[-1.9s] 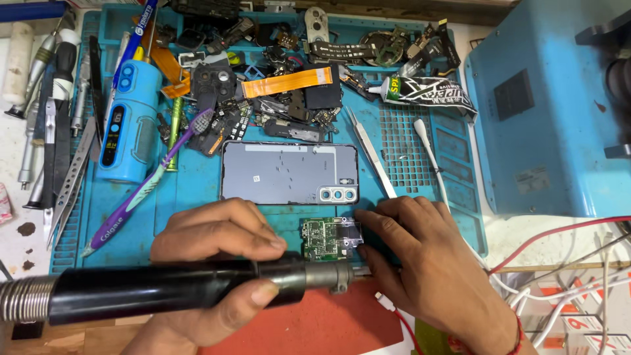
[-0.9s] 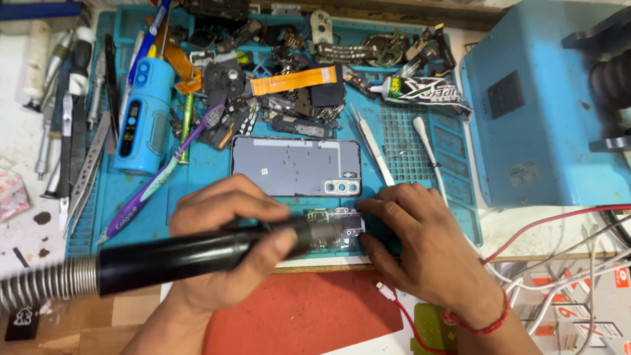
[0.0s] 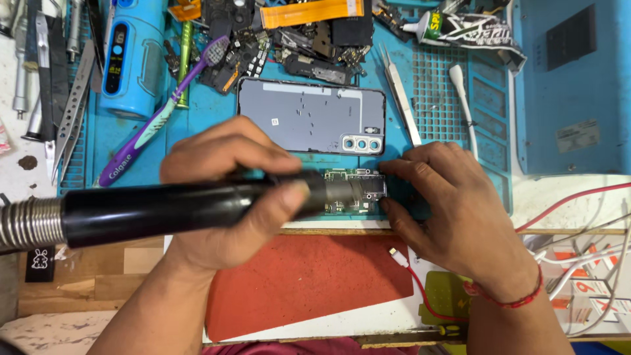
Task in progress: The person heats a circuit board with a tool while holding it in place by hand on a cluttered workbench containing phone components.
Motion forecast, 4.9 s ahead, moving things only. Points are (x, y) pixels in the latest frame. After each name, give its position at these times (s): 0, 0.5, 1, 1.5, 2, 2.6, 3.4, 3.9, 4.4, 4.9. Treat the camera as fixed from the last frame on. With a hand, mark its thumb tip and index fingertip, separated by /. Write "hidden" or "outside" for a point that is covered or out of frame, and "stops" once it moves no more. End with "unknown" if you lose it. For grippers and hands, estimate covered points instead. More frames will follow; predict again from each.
black hot air gun: (177, 210) (186, 209) (180, 217) (189, 214) (193, 221) (206, 208) (207, 204) (202, 208) (206, 209) (198, 218)
left hand: (307, 194)/(289, 170) (302, 194)/(291, 174) (297, 202)/(285, 181) (301, 214)/(292, 184) (300, 205)/(290, 176) (305, 203)/(291, 179) (287, 191)/(276, 173) (298, 194)/(283, 175) (298, 198)/(288, 174) (295, 202)/(290, 178)

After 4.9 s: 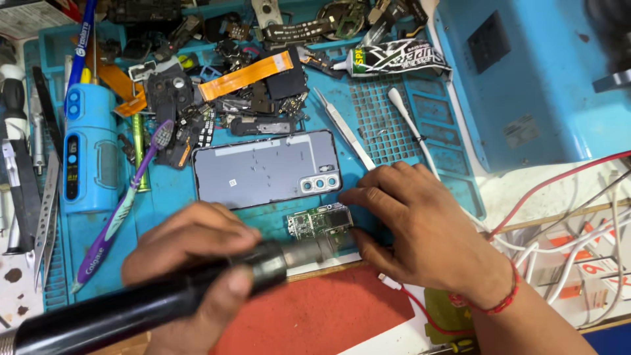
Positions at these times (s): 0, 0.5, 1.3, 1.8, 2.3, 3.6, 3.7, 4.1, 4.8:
black hot air gun: (153, 302) (146, 291) (133, 291) (141, 292) (154, 300) (147, 301) (151, 301) (147, 300) (161, 297)
left hand: (246, 262)/(242, 238) (241, 260)/(238, 236) (239, 257)/(237, 233) (240, 265)/(238, 238) (244, 269)/(241, 240) (256, 259)/(243, 237) (252, 254)/(240, 233) (248, 253)/(239, 231) (257, 253)/(246, 230)

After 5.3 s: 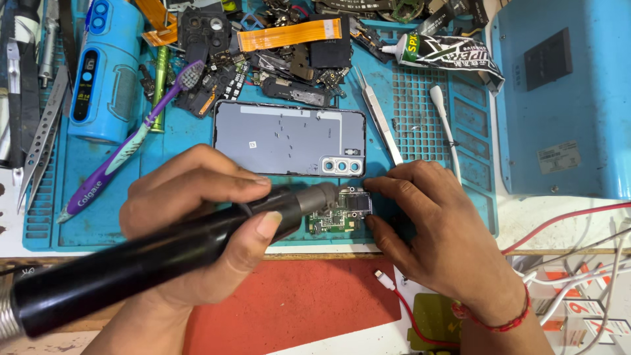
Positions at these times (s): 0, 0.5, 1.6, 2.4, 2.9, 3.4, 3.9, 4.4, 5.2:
black hot air gun: (158, 256) (155, 245) (182, 256) (188, 249) (176, 256) (179, 262) (173, 260) (181, 261) (181, 258)
left hand: (273, 231)/(262, 200) (272, 230)/(261, 201) (279, 243)/(264, 213) (271, 224)/(255, 200) (277, 221)/(260, 197) (277, 227)/(259, 200) (280, 228)/(264, 194) (281, 236)/(267, 204) (279, 233)/(267, 205)

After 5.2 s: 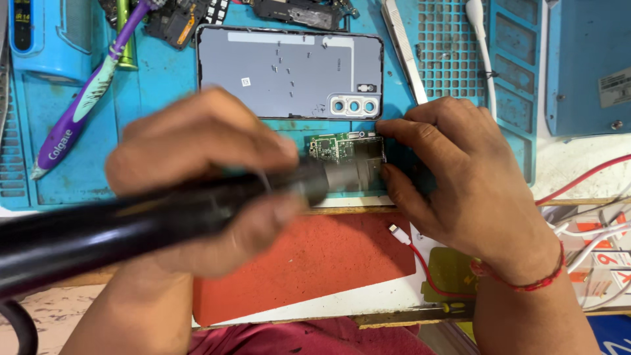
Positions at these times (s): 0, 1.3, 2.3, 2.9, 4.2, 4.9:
black hot air gun: (158, 219) (130, 208) (125, 216) (122, 208) (140, 200) (149, 218)
left hand: (279, 187)/(265, 152) (279, 180)/(265, 143) (282, 187)/(268, 144) (278, 189)/(268, 146) (288, 183)/(276, 140) (294, 202)/(279, 157)

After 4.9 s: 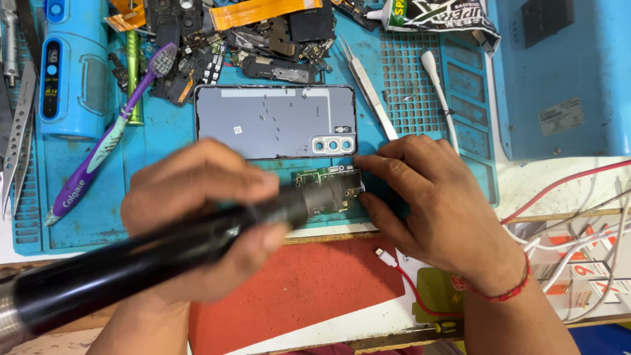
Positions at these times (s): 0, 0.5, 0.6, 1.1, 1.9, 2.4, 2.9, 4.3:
black hot air gun: (163, 252) (159, 256) (164, 252) (154, 241) (164, 245) (160, 256) (164, 258) (156, 248)
left hand: (284, 232)/(270, 195) (278, 236)/(266, 192) (282, 227)/(265, 186) (273, 220)/(260, 184) (272, 220)/(256, 182) (276, 235)/(265, 195) (281, 235)/(269, 197) (275, 221)/(264, 186)

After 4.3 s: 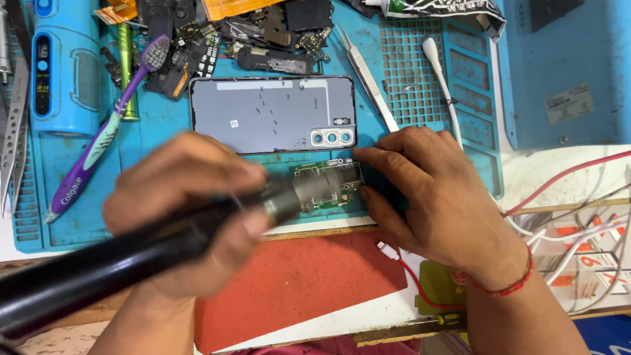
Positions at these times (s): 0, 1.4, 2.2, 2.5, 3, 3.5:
black hot air gun: (143, 248) (138, 246) (144, 260) (144, 251) (135, 248) (130, 239)
left hand: (266, 218)/(256, 182) (260, 212)/(247, 174) (268, 237)/(257, 196) (264, 219)/(255, 184) (262, 223)/(248, 189) (260, 216)/(251, 181)

